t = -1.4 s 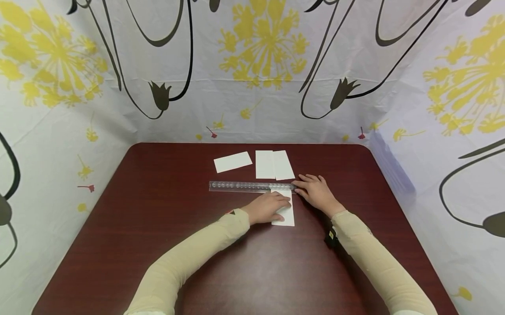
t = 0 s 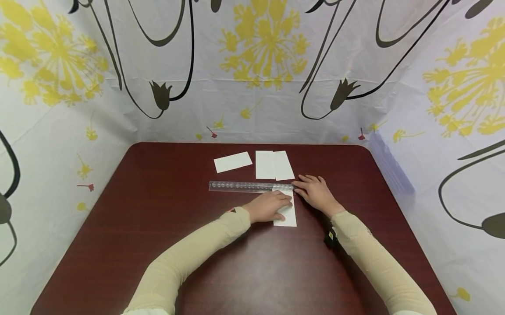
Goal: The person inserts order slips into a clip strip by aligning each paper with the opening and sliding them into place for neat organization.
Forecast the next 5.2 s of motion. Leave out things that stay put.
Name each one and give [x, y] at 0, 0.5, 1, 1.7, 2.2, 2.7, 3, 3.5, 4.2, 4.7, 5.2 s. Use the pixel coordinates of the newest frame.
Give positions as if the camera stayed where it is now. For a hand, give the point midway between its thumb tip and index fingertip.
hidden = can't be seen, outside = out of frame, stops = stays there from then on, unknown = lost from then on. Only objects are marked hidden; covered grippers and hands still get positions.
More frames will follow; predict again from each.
left hand: [293, 211] [284, 190] [261, 171] [240, 157] [237, 156] [236, 157] [237, 157] [237, 157] [238, 158] [237, 157] [234, 154]

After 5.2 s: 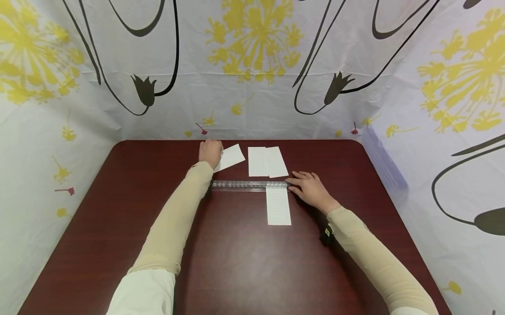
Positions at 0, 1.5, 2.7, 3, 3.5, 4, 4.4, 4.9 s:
white paper slip: [226, 158] [211, 158] [190, 193] [185, 195] [181, 199] [184, 202] stops
left hand: [225, 152] [206, 151] [184, 189] [179, 192] [174, 198] [178, 200] stops

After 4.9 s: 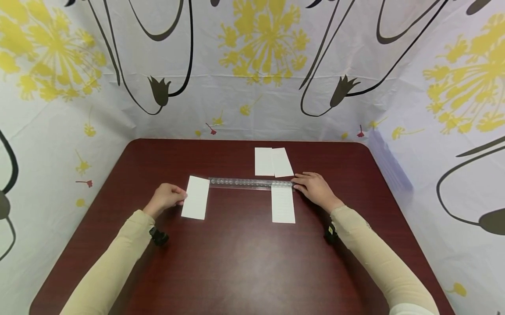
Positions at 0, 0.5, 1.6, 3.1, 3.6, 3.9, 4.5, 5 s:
left hand: [190, 195] [193, 196] [197, 196] [198, 196] [204, 192] [210, 197] [214, 204] [214, 204]

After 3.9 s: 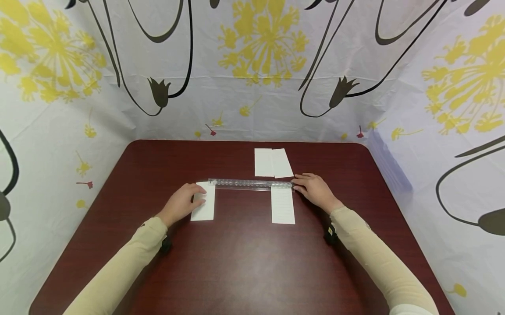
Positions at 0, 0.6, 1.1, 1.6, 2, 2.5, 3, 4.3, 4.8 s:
left hand: [210, 198] [214, 205] [214, 205] [217, 205] [218, 205] [220, 206] stops

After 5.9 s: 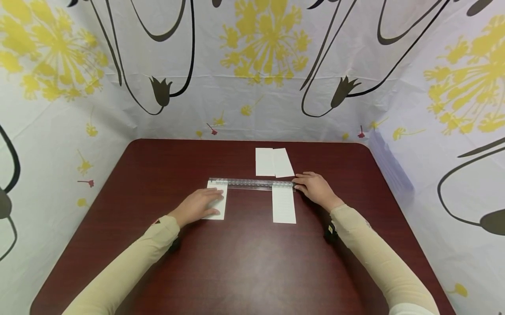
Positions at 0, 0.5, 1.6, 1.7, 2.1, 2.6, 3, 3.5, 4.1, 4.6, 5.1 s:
white paper slip: [216, 200] [217, 200] [220, 199] [220, 200] [220, 200] [222, 200] [225, 200] [226, 200] [228, 200] stops

